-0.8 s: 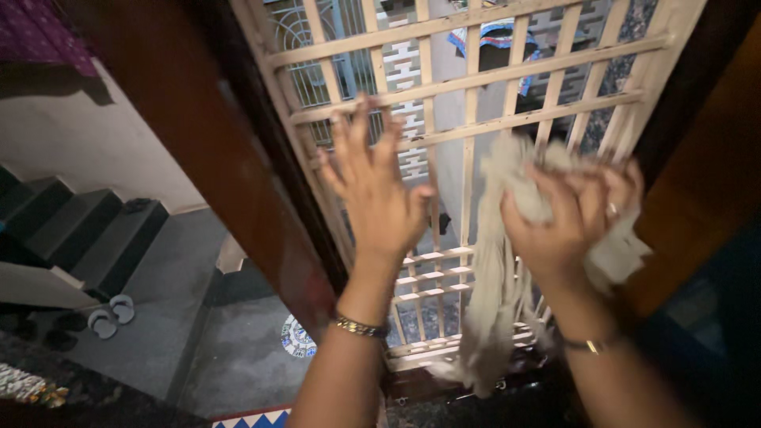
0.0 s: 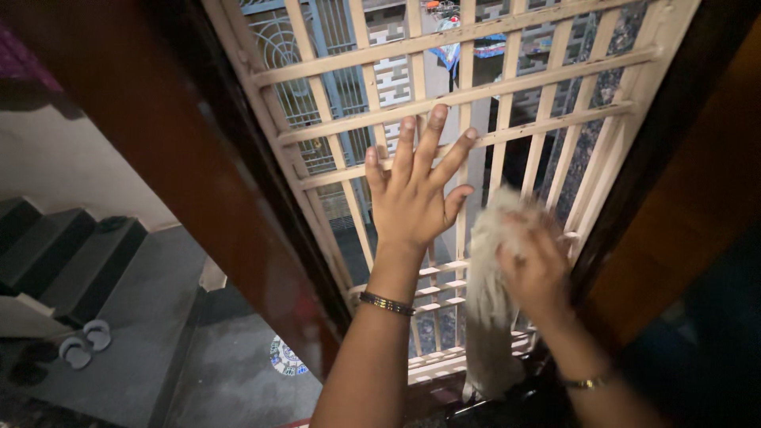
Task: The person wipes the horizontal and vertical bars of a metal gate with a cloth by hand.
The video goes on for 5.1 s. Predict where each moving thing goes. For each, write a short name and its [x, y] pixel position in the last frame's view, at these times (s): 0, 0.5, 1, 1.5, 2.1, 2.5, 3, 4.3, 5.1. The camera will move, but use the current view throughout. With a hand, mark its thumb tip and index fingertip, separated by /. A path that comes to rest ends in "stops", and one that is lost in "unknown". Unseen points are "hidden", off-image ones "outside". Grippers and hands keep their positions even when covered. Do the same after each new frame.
beige cleaning cloth: [496, 271] [520, 256] [556, 216] [530, 268] [449, 239] [439, 295] [340, 224] [414, 255] [471, 202]
left hand: [478, 183]/[469, 124] [475, 178]/[466, 127] [488, 193]/[484, 144] [494, 195]/[493, 150] [410, 274]/[416, 202] [393, 314]/[391, 256] [376, 309]/[352, 279] [397, 272]/[390, 236] [475, 213]/[462, 179]
right hand: [499, 240]/[506, 216] [507, 217]/[517, 178] [569, 164]/[594, 134] [535, 251]/[553, 217] [452, 211]/[466, 173] [459, 269]/[458, 238] [325, 222]/[309, 194] [413, 269]/[406, 246] [466, 209]/[473, 169]

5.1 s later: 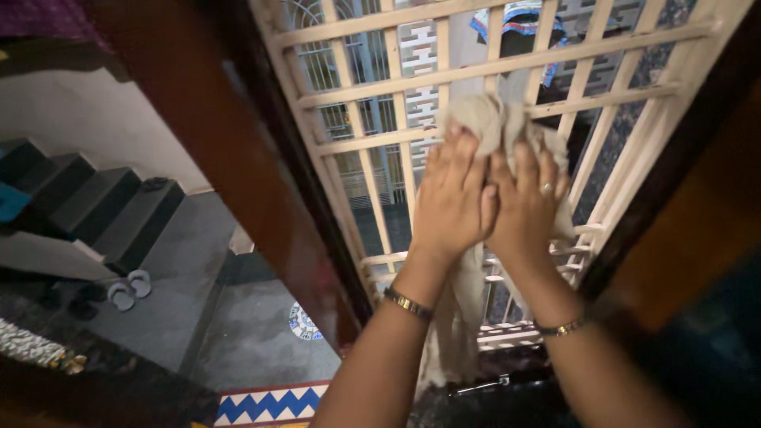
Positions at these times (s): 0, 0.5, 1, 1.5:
beige cleaning cloth: [490, 178] [481, 262] [543, 156] [516, 230]
left hand: [493, 190]/[484, 153] [471, 271]/[466, 239] [512, 149]/[519, 117] [521, 199]/[542, 168]
right hand: [485, 185]/[496, 144] [490, 257]/[487, 227] [562, 157]/[572, 111] [542, 227]/[540, 203]

